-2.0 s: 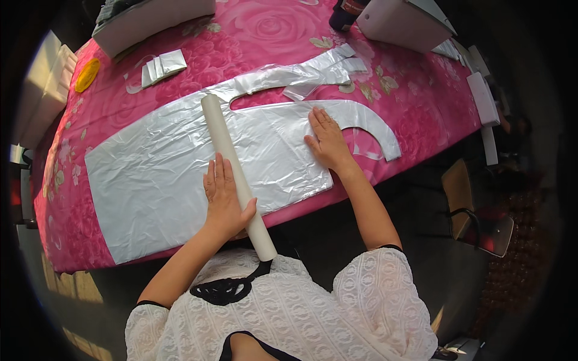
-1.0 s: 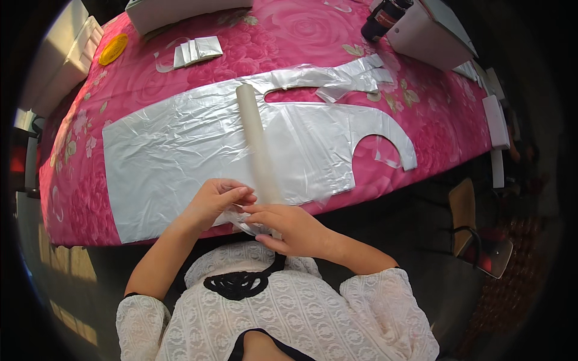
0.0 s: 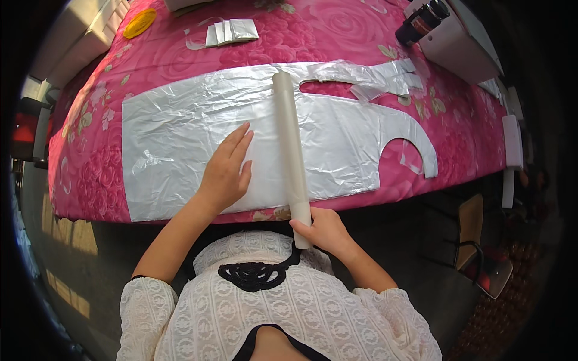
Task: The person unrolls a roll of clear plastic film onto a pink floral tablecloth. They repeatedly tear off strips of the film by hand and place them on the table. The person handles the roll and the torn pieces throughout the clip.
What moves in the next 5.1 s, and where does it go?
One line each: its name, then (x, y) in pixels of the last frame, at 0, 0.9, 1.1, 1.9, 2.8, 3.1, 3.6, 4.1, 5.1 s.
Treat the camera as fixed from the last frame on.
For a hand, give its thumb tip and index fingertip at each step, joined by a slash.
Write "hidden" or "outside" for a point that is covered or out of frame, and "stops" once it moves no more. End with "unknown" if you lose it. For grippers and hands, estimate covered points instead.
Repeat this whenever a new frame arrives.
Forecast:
white plastic pipe: (292, 157) (293, 153) (293, 153) (293, 153) (180, 180) (158, 178) (139, 178) (166, 131) (218, 177)
thin translucent plastic apron: (235, 144) (237, 138) (238, 141) (218, 141) (173, 163) (155, 159) (135, 159) (166, 100) (228, 158)
right hand: (293, 222)/(302, 221) (319, 48)/(307, 53) (399, 46)/(380, 41) (112, 255)/(95, 209) (175, 256)/(157, 239) (164, 192)/(146, 176) (133, 184)/(139, 147) (147, 144)/(159, 122) (228, 121)/(232, 119)

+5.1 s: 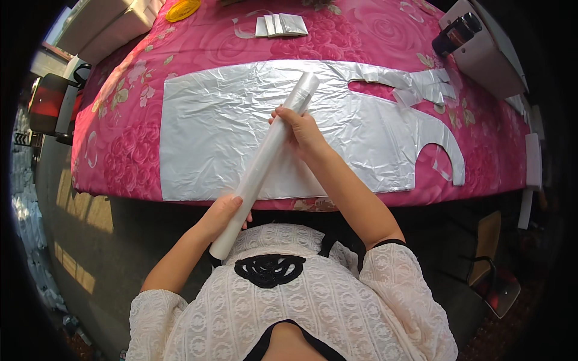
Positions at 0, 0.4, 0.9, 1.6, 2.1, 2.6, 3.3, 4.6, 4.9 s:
white plastic pipe: (266, 162) (261, 178) (261, 177) (284, 175) (281, 118) (281, 118) (360, 86) (270, 82) (270, 82)
thin translucent plastic apron: (275, 144) (272, 160) (272, 161) (298, 131) (288, 121) (288, 126) (288, 126) (287, 150) (287, 143)
left hand: (242, 196)/(251, 205) (243, 228)/(247, 222) (241, 229)/(244, 221) (224, 207)/(231, 183) (279, 209)/(287, 174) (291, 218)/(296, 175) (291, 213)/(300, 175) (273, 193)/(286, 174) (275, 173)/(279, 150)
right hand: (278, 109)/(278, 109) (311, 97)/(309, 99) (306, 107)/(308, 113) (343, 72)/(344, 74) (300, 60)/(311, 33) (309, 303)/(275, 324) (381, 127)/(381, 101) (302, 179)/(287, 162) (303, 159)/(298, 152)

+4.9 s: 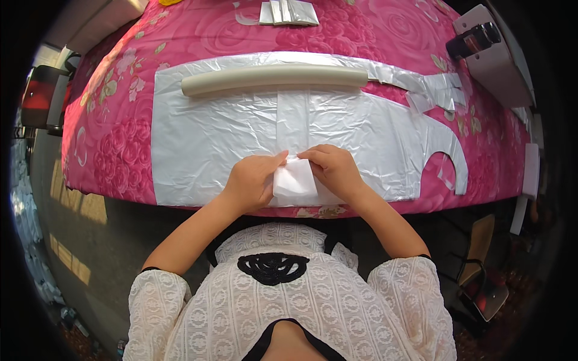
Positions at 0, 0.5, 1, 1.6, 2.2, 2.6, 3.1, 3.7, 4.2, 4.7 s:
white plastic pipe: (275, 77) (275, 77) (275, 77) (275, 77) (275, 77) (275, 77) (275, 77) (275, 77) (275, 77) (282, 125)
thin translucent plastic apron: (293, 149) (293, 128) (294, 125) (290, 150) (289, 133) (293, 135) (289, 127) (237, 197) (302, 12) (307, 11)
left hand: (277, 178)/(282, 153) (292, 172)/(292, 138) (283, 156)/(292, 131) (277, 178)/(283, 151) (275, 143)/(262, 109) (308, 166)/(292, 113) (259, 185)/(257, 169) (234, 213)/(230, 186) (241, 187)/(233, 153) (297, 181)/(289, 134)
right hand: (308, 163)/(302, 155) (303, 147)/(310, 139) (314, 136)/(297, 125) (308, 157)/(303, 151) (300, 136)/(307, 142) (300, 142)/(307, 144) (269, 147)/(269, 112) (251, 183)/(251, 178) (313, 19)/(324, 17) (311, 165)/(313, 143)

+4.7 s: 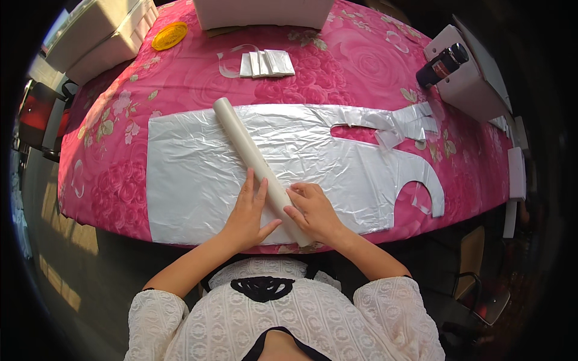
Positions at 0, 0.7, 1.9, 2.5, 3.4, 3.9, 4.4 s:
white plastic pipe: (262, 173) (307, 187) (304, 187) (318, 190) stops
thin translucent plastic apron: (284, 167) (306, 176) (259, 176) (266, 176) (254, 171) (260, 173) (256, 174)
left hand: (277, 221)/(268, 180) (320, 240)/(316, 195) (174, 181)/(175, 175) (306, 207)/(306, 175) (309, 208)/(309, 176) (270, 198)/(268, 164) (248, 200)/(238, 168)
right hand: (289, 207)/(290, 187) (420, 175)/(423, 170) (303, 252)/(317, 249) (315, 252)/(325, 253) (157, 215)/(156, 181) (334, 125)/(341, 101) (395, 110)/(409, 99)

